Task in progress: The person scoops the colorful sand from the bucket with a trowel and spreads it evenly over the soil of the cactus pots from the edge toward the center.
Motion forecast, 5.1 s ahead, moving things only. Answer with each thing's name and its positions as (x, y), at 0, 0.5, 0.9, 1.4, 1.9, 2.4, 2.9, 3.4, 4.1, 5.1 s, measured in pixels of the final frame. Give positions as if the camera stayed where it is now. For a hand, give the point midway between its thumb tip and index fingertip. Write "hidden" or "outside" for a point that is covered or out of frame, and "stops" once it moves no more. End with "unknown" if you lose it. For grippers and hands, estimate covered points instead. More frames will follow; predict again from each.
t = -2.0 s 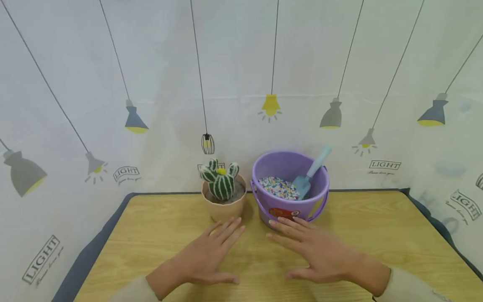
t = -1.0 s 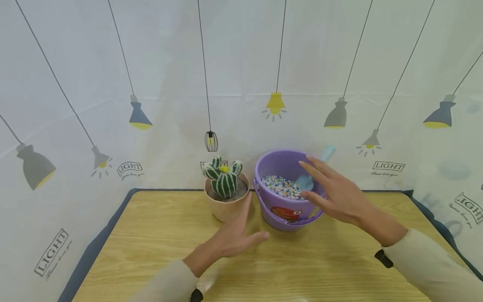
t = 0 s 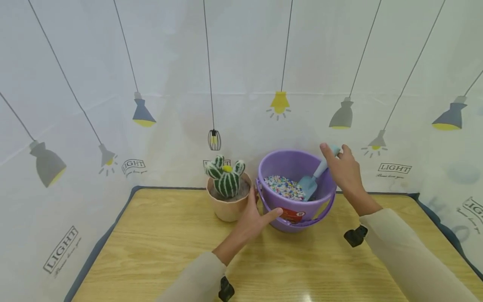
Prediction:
light blue trowel: (317, 174) (313, 170) (311, 170) (306, 172) (304, 174) (305, 173) (305, 173) (304, 174) (304, 171) (308, 164)
right hand: (332, 144) (321, 145) (315, 153) (311, 152) (305, 153) (307, 151) (308, 150) (309, 150) (316, 148) (328, 145)

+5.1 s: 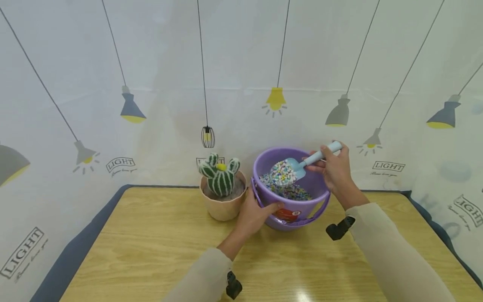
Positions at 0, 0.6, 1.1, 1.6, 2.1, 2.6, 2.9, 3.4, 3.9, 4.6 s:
light blue trowel: (305, 163) (307, 161) (308, 161) (310, 159) (314, 158) (315, 162) (315, 169) (313, 177) (312, 183) (305, 190)
left hand: (267, 186) (267, 187) (266, 187) (263, 185) (261, 186) (252, 191) (240, 194) (220, 190) (217, 185) (220, 186)
right hand: (325, 144) (327, 144) (329, 144) (331, 144) (335, 145) (335, 147) (337, 154) (336, 164) (336, 171) (330, 178)

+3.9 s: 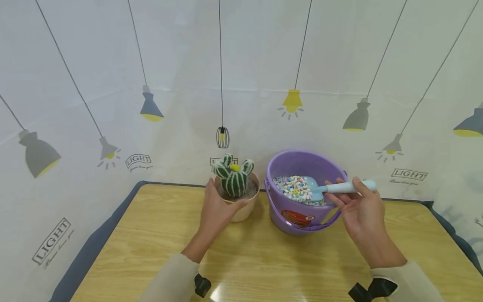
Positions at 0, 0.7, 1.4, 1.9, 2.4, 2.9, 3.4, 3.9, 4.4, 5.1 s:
light blue trowel: (327, 188) (319, 195) (309, 203) (303, 214) (299, 219) (299, 218) (297, 217) (297, 214) (294, 212) (291, 208)
cactus in a peach pot: (236, 193) (236, 195) (234, 201) (235, 210) (239, 219) stops
left hand: (230, 185) (233, 186) (232, 192) (234, 199) (235, 208) (233, 210) (237, 211) (241, 214) (238, 210) (236, 208)
right hand: (353, 176) (347, 183) (336, 192) (332, 200) (328, 203) (327, 202) (324, 200) (323, 198) (319, 197) (314, 193)

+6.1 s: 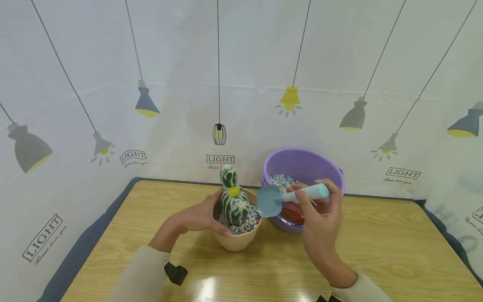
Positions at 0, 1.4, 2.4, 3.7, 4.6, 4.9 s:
light blue trowel: (288, 197) (320, 161) (313, 165) (308, 176) stops
right hand: (304, 185) (343, 143) (322, 144) (317, 153) stops

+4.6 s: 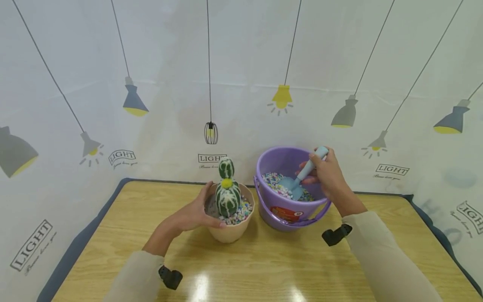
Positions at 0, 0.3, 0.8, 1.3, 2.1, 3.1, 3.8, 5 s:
light blue trowel: (300, 177) (299, 176) (299, 173) (301, 168) (308, 162) (317, 167) (316, 177) (307, 191)
right hand: (310, 151) (311, 151) (311, 153) (318, 150) (332, 148) (345, 156) (347, 166) (335, 178)

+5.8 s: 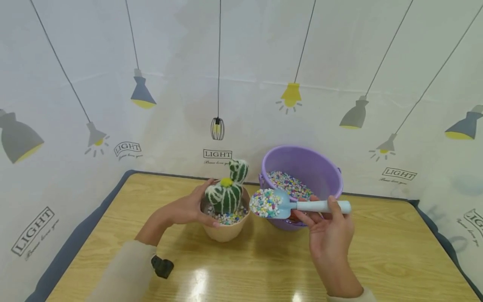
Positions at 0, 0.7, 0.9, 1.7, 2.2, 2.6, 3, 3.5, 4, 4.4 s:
light blue trowel: (297, 206) (284, 210) (281, 208) (274, 196) (273, 191) (274, 188) (281, 182) (291, 173) (313, 164) (317, 161)
right hand: (326, 193) (313, 196) (307, 194) (293, 180) (286, 174) (286, 172) (295, 164) (312, 151) (339, 148) (339, 144)

